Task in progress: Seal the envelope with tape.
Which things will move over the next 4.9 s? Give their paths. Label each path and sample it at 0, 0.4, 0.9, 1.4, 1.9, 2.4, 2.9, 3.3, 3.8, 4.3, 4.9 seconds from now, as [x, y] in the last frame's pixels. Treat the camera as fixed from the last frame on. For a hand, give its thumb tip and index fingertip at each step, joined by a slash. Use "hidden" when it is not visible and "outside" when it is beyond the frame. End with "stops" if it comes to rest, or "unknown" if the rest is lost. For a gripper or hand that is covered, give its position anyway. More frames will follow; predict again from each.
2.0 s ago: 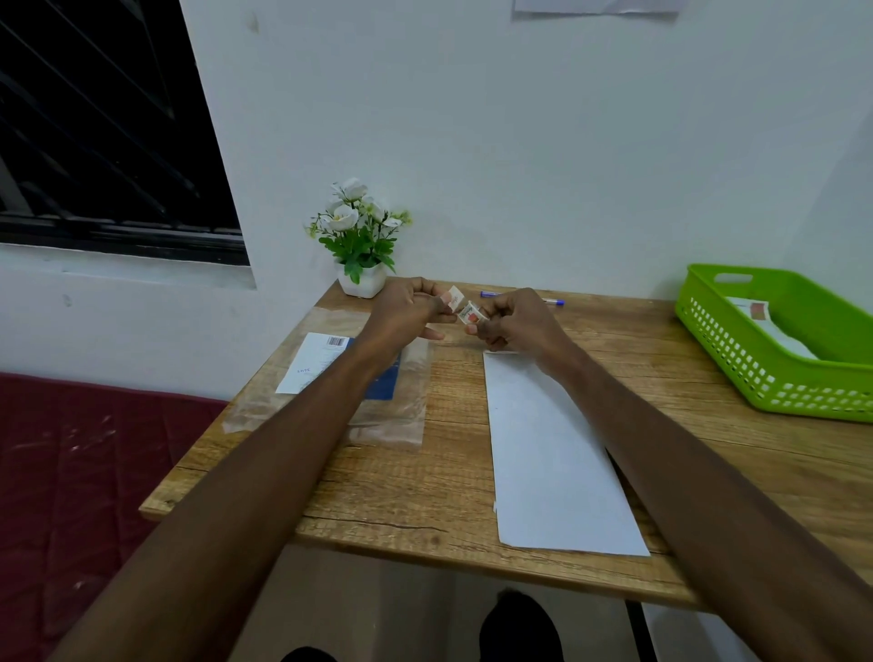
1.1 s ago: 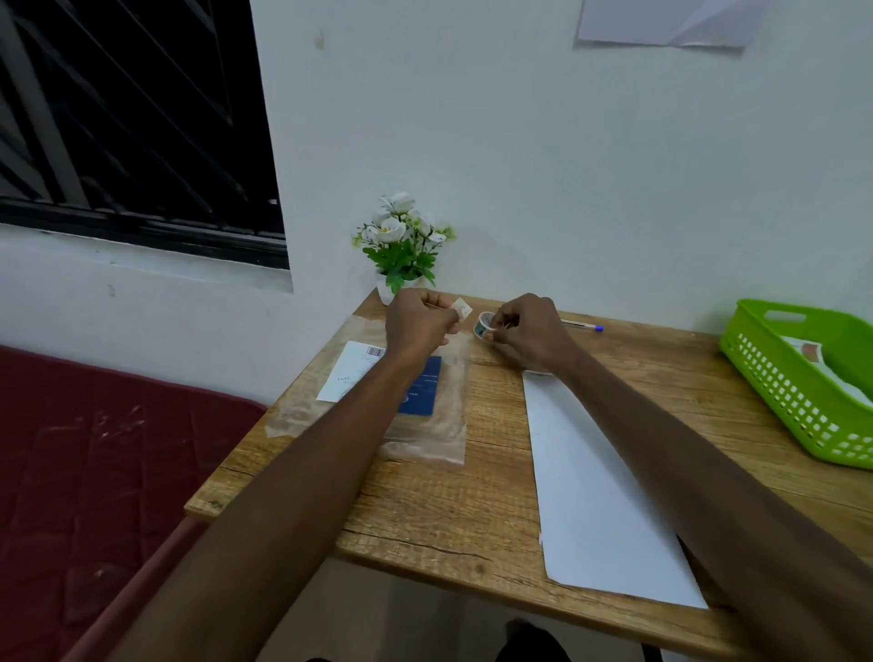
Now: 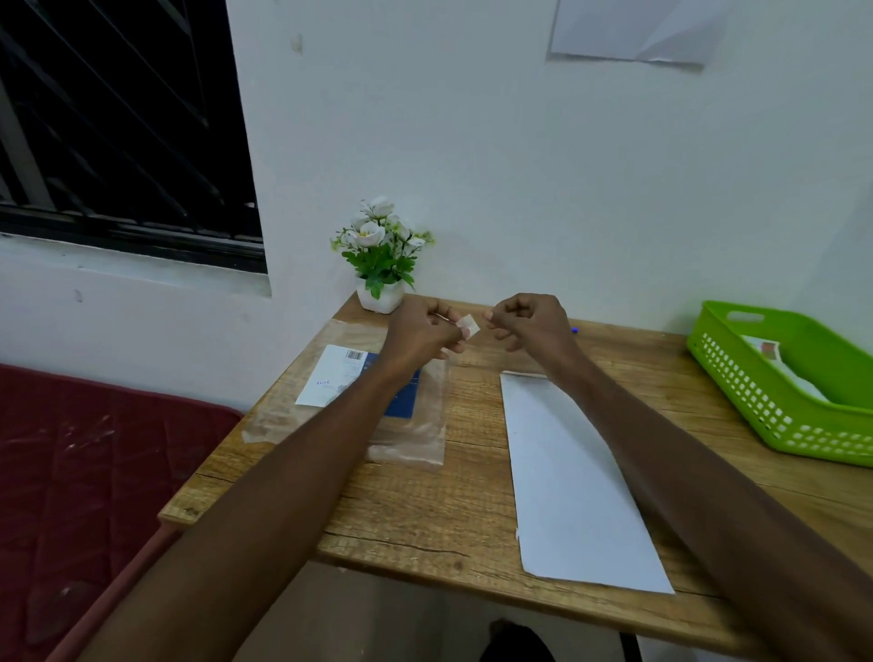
short piece of patterned tape: [468, 326] [520, 361] [539, 372] [593, 362] [587, 369] [580, 366] [576, 373] [573, 377] [571, 378] [572, 383] [574, 389]
left hand: [466, 332]/[457, 325] [523, 368]/[511, 356] [521, 369]/[517, 349] [512, 389]/[534, 362] [525, 395]/[546, 383] [531, 388]/[562, 381] [529, 381]/[557, 378] [529, 382]/[555, 376] [528, 382]/[555, 378] [535, 388]/[564, 375] [533, 387]/[566, 378]
right hand: [487, 313]/[495, 319] [523, 364]/[538, 348] [556, 374]/[552, 368] [605, 384]/[597, 364] [588, 383]/[591, 375] [576, 374]/[581, 369] [579, 377]/[572, 372] [574, 380]/[569, 378] [577, 384]/[570, 373] [585, 390]/[575, 380] [596, 392]/[576, 387]

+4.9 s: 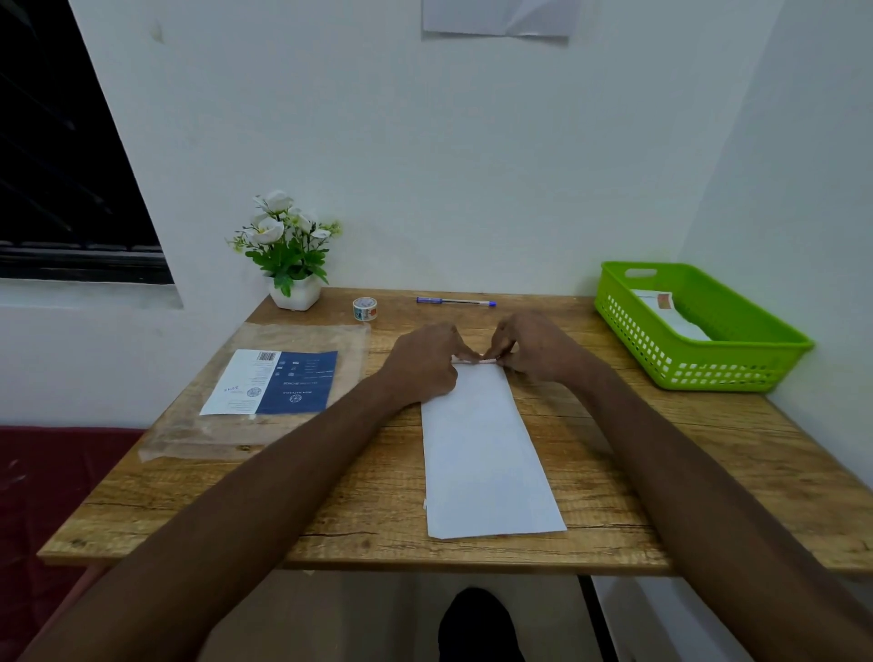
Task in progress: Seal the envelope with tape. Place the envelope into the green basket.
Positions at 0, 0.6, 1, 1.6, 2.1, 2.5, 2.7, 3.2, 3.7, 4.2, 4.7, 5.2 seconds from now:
short piece of patterned tape: [487, 360] [485, 362] [486, 361] [467, 362] [461, 359] [462, 330] [458, 318] [521, 302] [650, 251] [695, 234] [688, 263] [677, 288]
long white envelope: [482, 446] [482, 446] [482, 446] [490, 447] [500, 443] [495, 416] [493, 405] [550, 397] [654, 344] [702, 302] [689, 299] [685, 313]
left hand: [446, 364]/[478, 350] [445, 369]/[472, 356] [473, 362]/[479, 348] [447, 359]/[432, 352] [440, 377]/[433, 363] [442, 351]/[433, 343] [440, 336]/[429, 331] [460, 309]/[461, 311] [581, 284]/[577, 283] [656, 300]/[615, 262] [676, 315]/[642, 296] [677, 338]/[637, 306]
right hand: [507, 360]/[489, 358] [511, 366]/[494, 365] [499, 349]/[499, 346] [476, 378]/[488, 354] [475, 397]/[478, 360] [494, 379]/[503, 371] [514, 394]/[512, 384] [596, 394]/[589, 383] [701, 357]/[698, 347] [740, 304]/[748, 297] [735, 318]/[739, 305] [719, 322]/[722, 325]

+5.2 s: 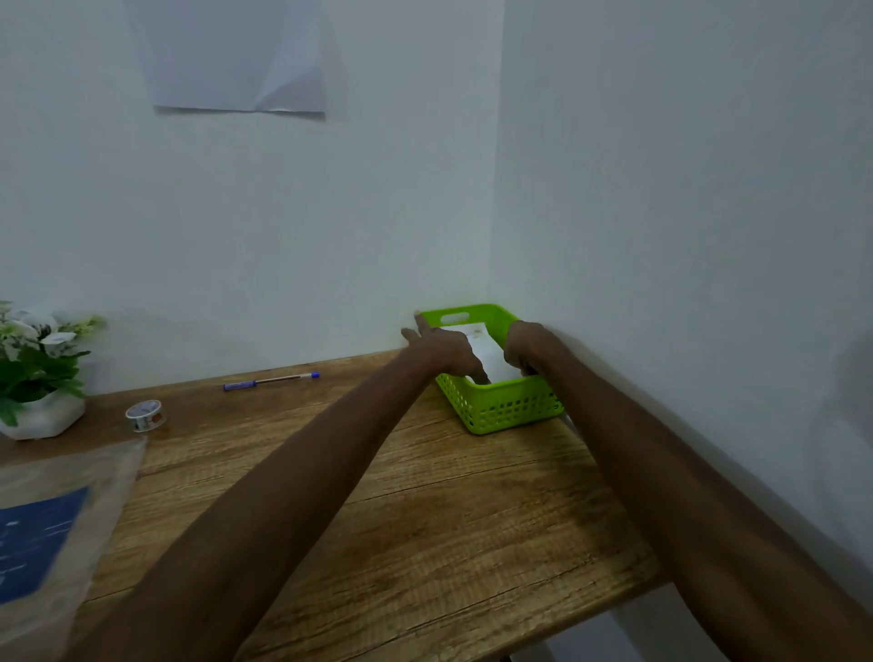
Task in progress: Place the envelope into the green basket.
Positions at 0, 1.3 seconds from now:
long white envelope: [487, 354] [473, 365]
left hand: [486, 378]/[453, 351] [458, 347]/[451, 349]
right hand: [518, 356]/[518, 359] [482, 348]/[487, 350]

